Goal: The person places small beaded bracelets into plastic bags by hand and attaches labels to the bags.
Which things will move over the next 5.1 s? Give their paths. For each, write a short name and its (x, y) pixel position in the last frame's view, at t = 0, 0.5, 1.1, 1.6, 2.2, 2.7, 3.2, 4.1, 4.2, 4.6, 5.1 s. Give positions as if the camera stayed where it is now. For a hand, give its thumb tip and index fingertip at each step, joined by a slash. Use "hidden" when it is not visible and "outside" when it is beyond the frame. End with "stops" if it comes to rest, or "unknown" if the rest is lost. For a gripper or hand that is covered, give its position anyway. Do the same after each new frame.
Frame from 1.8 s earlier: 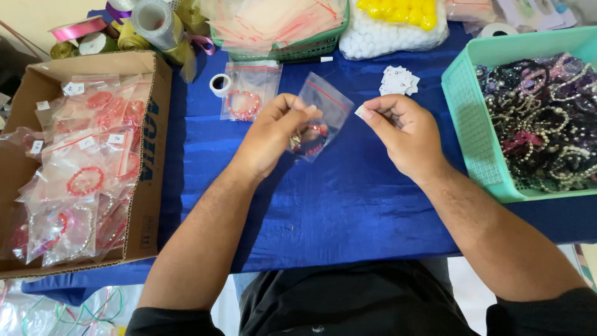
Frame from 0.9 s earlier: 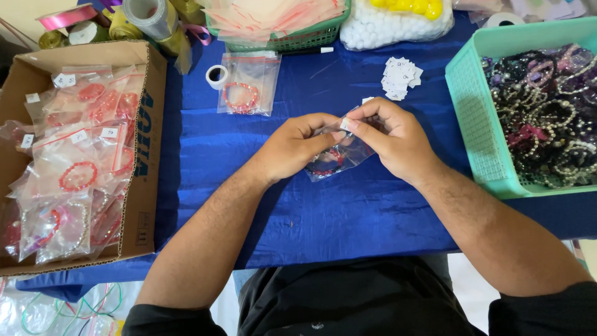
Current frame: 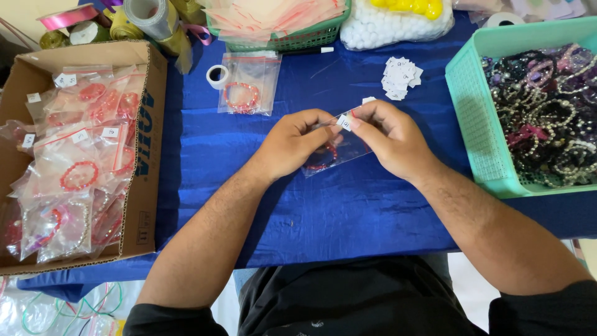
zip bag with red and black bracelet: (336, 145) (336, 147) (334, 145) (334, 148) (126, 111) (89, 164) (75, 166) stops
small clump of white labels: (368, 100) (368, 100) (368, 100) (368, 100) (368, 100) (368, 100) (368, 100) (341, 129) stops
white number label: (344, 122) (344, 124) (342, 122) (344, 121) (114, 61) (86, 111) (69, 142) stops
left hand: (334, 128)/(339, 132) (335, 128)/(338, 133) (332, 124)/(337, 129) (335, 125)/(339, 130) (112, 69)/(128, 72) (93, 135)/(50, 113) (271, 73)/(251, 59) (328, 125)/(335, 125) stops
right hand: (355, 124)/(350, 122) (357, 120)/(349, 126) (353, 126)/(349, 126) (353, 124)/(353, 126) (372, 113)/(370, 112) (378, 106)/(379, 111) (375, 117)/(386, 106) (343, 141)/(345, 117) (343, 144)/(343, 119) (349, 135)/(352, 120) (349, 134)/(354, 124)

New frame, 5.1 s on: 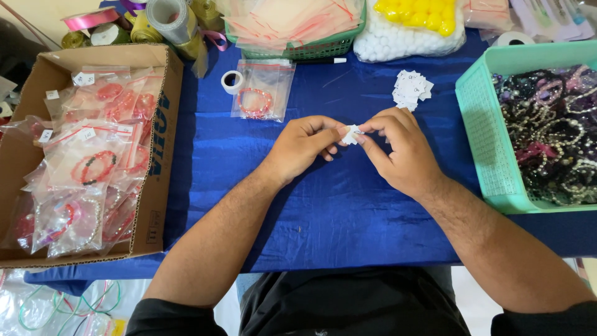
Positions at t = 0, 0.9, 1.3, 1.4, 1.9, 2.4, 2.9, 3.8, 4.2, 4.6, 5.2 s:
zip bag with red and clear bracelet: (262, 91) (262, 91) (262, 91) (262, 91) (267, 85) (309, 94) (348, 154) (353, 167) stops
small clump of white labels: (351, 135) (350, 136) (352, 136) (353, 133) (376, 118) stops
white number label: hidden hidden (365, 111) (369, 107) (389, 94) (378, 112) (364, 134) (360, 136) stops
left hand: (339, 131)/(347, 132) (337, 132)/(343, 134) (341, 133)/(347, 133) (341, 133)/(349, 132) (277, 98)/(265, 84) (277, 86)/(288, 84) (342, 142)/(351, 134) (353, 147)/(356, 146) stops
right hand: (360, 140)/(366, 129) (363, 140)/(366, 137) (361, 137)/(377, 114) (363, 134)/(381, 111) (383, 117)/(396, 95) (371, 124)/(380, 122) (373, 130)/(373, 131) (366, 136)/(373, 132) (363, 138)/(379, 123) (368, 131)/(365, 132) (364, 131)/(363, 135)

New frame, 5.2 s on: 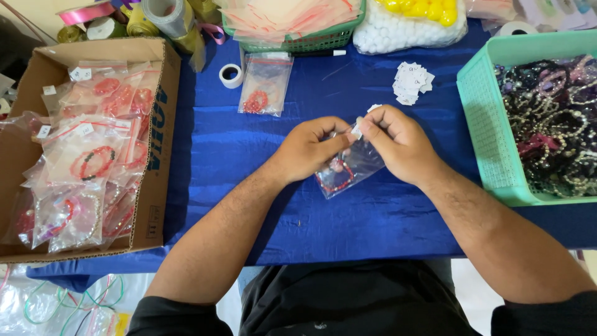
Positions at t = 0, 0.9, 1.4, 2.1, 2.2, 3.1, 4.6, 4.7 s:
zip bag with red and clear bracelet: (349, 162) (108, 153) (97, 159) stops
zip bag with bunched red bracelet: (265, 85) (265, 85) (265, 85) (265, 85) (265, 85) (265, 85) (265, 85) (273, 73)
small clump of white labels: (374, 108) (374, 108) (377, 118) (362, 128) (360, 129) (357, 130) (374, 112) (379, 110)
white number label: (357, 130) hidden hidden (95, 134) stops
left hand: (351, 139)/(353, 143) (117, 161)/(51, 137) (261, 106)/(239, 83) (343, 127)/(348, 133) (342, 129)/(349, 136) (342, 130)/(348, 137) (314, 104)/(309, 94) (303, 99)/(292, 86)
right hand: (363, 125)/(363, 129) (404, 100)/(404, 106) (380, 120)/(390, 109) (360, 140)/(368, 118) (359, 142)/(367, 119) (357, 141)/(364, 121) (382, 113)/(397, 92) (385, 111)/(400, 88)

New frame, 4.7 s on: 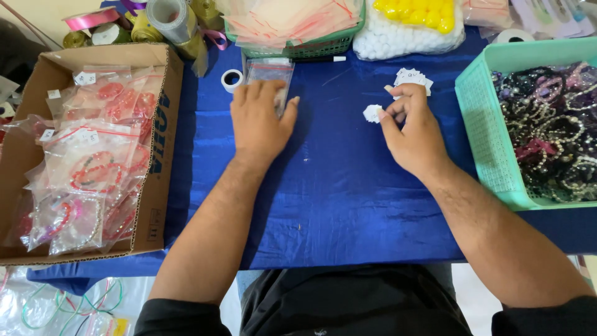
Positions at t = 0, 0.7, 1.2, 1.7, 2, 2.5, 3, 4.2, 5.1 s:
zip bag with bunched red bracelet: (269, 77) (312, 100) (347, 148) (348, 160) (350, 163) (347, 166) (347, 166) (273, 100) hidden
white number label: (389, 89) (374, 113) (363, 130) (359, 135) (359, 136) (357, 135) (357, 135) (265, 62) hidden
left hand: (298, 102)/(288, 90) (300, 98)/(297, 100) (339, 137)/(350, 131) (348, 147)/(360, 141) (349, 151)/(360, 141) (352, 149)/(355, 147) (350, 148)/(353, 149) (263, 75)/(271, 78) (182, 83)/(160, 80)
right hand: (380, 115)/(395, 92) (369, 123)/(377, 120) (372, 131)/(373, 129) (366, 133)/(369, 133) (365, 135)/(370, 131) (363, 137)/(369, 116) (362, 136)/(363, 142) (370, 124)/(376, 122) (385, 112)/(394, 115)

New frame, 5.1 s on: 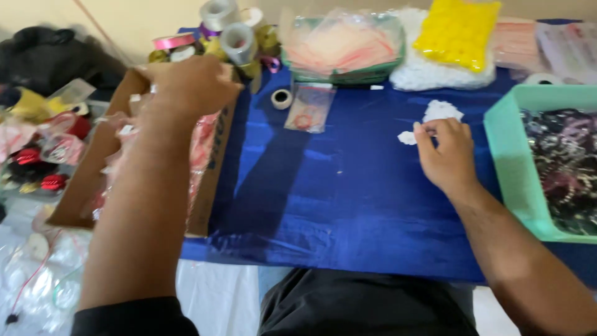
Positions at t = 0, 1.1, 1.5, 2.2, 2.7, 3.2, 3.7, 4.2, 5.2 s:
zip bag with small red bracelet: (310, 107) (310, 107) (310, 107) (310, 107) (310, 107) (310, 107) (310, 107) (310, 107) (319, 97)
small clump of white labels: (408, 138) (383, 143) (383, 140) (385, 144) (384, 143) (377, 140) (371, 118) stops
left hand: (239, 88)/(219, 84) (373, 142)/(377, 148) (377, 141)/(380, 144) (379, 147)/(379, 147) (378, 146)/(377, 147) (373, 140)/(370, 143) (369, 148)/(369, 125) (384, 154)/(382, 136) (331, 115)/(322, 99)
right hand: (416, 130)/(424, 133) (388, 153)/(396, 128) (395, 153)/(395, 138) (393, 153)/(394, 143) (394, 151)/(397, 144) (403, 145)/(402, 139) (403, 145)/(403, 138) (400, 146)/(399, 143) (391, 145)/(393, 145)

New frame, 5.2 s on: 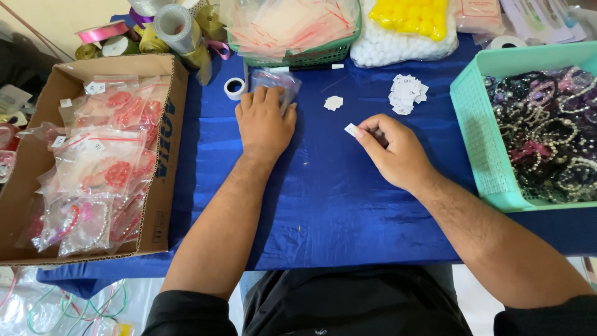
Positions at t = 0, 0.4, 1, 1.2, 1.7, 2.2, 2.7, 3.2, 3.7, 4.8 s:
zip bag with small red bracelet: (277, 89) (302, 92) (341, 160) (339, 163) (340, 162) (340, 162) (341, 163) (342, 153) (199, 120) (104, 181)
white number label: (353, 130) (355, 127) (357, 130) (356, 133) (354, 136) (355, 136) (351, 138) (348, 130) (203, 77) hidden
left hand: (293, 106)/(280, 90) (305, 97)/(303, 92) (348, 143)/(352, 146) (349, 143)/(354, 142) (347, 143)/(354, 138) (347, 143)/(357, 139) (344, 138)/(352, 141) (341, 130)/(344, 135) (194, 78)/(200, 93) (332, 119)/(324, 111)
right hand: (356, 135)/(359, 134) (361, 132)/(365, 131) (366, 134)/(365, 133) (364, 136)/(359, 135) (362, 139)/(367, 139) (360, 143)/(367, 136) (358, 145)/(360, 147) (363, 137)/(361, 141) (363, 141)/(365, 143) (363, 143)/(368, 143)

